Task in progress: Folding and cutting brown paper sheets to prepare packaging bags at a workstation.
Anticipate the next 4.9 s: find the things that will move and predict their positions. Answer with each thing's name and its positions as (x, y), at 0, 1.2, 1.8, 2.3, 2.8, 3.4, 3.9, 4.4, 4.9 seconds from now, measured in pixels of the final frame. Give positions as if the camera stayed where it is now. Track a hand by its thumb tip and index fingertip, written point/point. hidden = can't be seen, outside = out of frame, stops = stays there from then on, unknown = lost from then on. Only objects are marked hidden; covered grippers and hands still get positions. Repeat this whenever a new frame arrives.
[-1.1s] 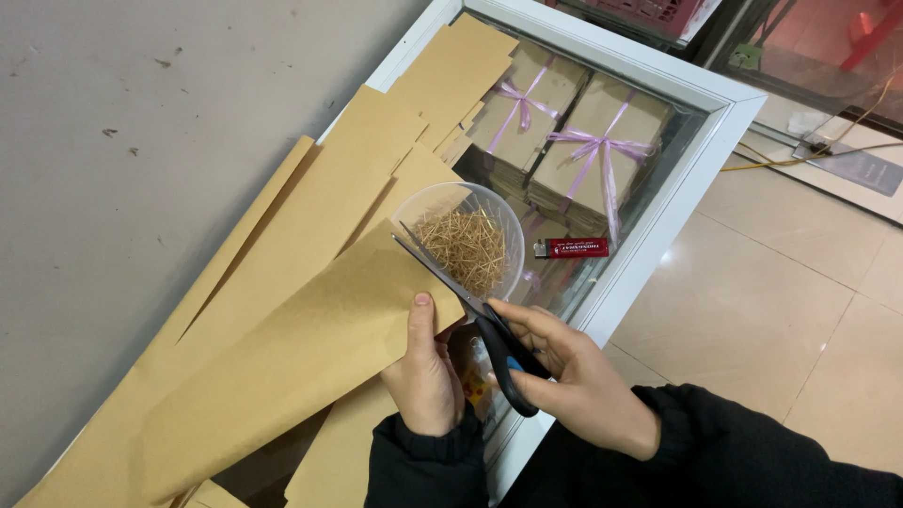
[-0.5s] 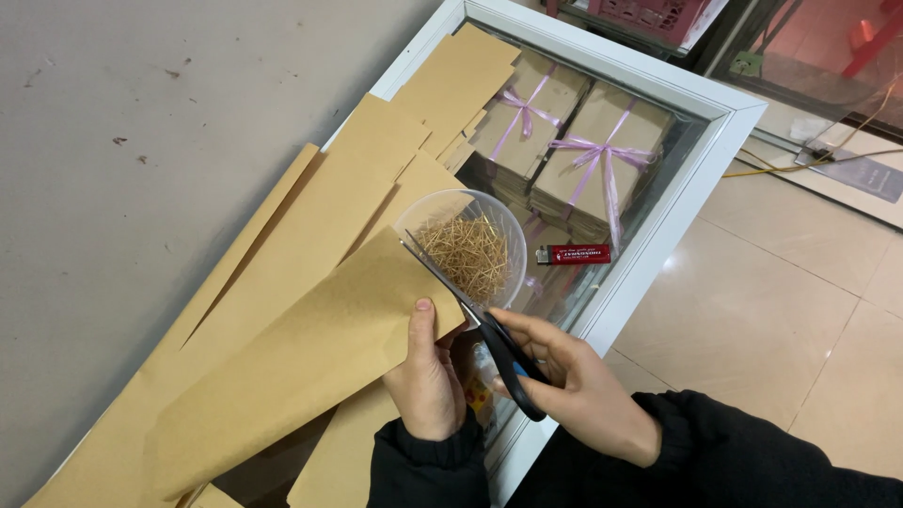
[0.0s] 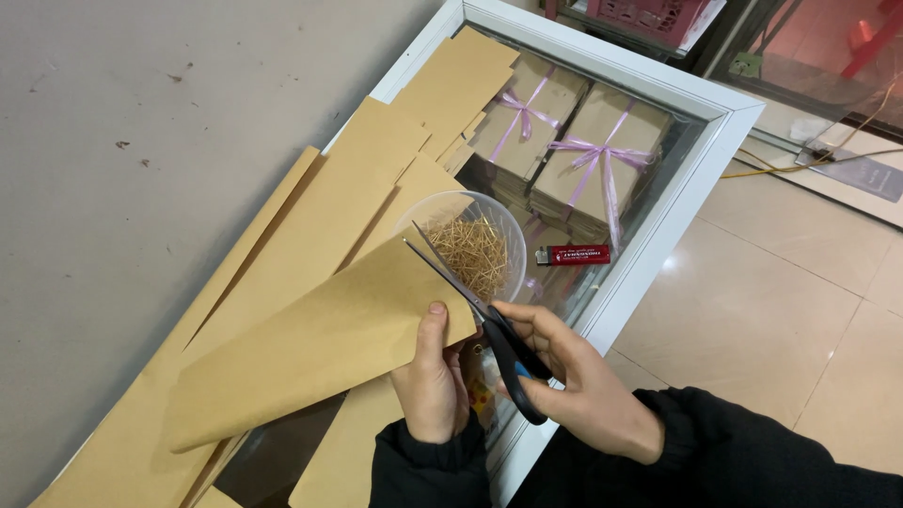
black and blue scissors: (490, 317) (474, 310) (472, 307) (476, 303) (478, 300) (480, 301) (479, 305) (554, 202) (584, 163)
folded brown paper sheet: (322, 343) (326, 340) (331, 341) (332, 340) (333, 335) (333, 335) (329, 339) (299, 377) (305, 379)
left hand: (434, 307)/(404, 287) (431, 314)/(401, 295) (433, 315)/(406, 296) (438, 314)/(408, 294) (440, 309)/(412, 290) (442, 311)/(413, 291) (438, 312)/(415, 294) (405, 310)/(406, 307) (404, 302)/(404, 295)
right hand: (501, 377)/(488, 307) (483, 376)/(477, 301) (483, 372)/(475, 300) (486, 365)/(477, 295) (492, 360)/(480, 292) (492, 363)/(484, 296) (490, 363)/(481, 298) (549, 281)/(538, 229) (553, 238)/(546, 203)

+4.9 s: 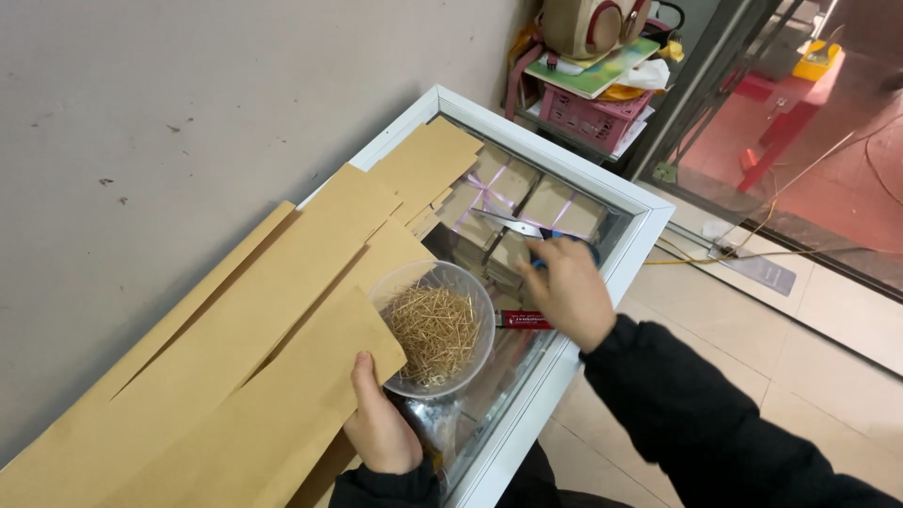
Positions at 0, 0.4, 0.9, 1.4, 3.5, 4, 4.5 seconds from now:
folded brown paper sheet: (268, 416) (278, 428) (316, 409) (370, 368) hidden hidden hidden
clear plastic bowl of gold twist ties: (429, 330) (473, 293) (481, 235) (481, 235) (481, 235) hidden hidden
left hand: (377, 342)/(375, 338) (415, 351)/(395, 340) (472, 365)/(443, 355) (461, 368)/(455, 366) unknown
right hand: (513, 295)/(507, 264) (522, 278)/(519, 260) (480, 360)/(499, 345) (549, 351)/(540, 347) (659, 334)/(627, 330) (867, 253)/(838, 258) outside

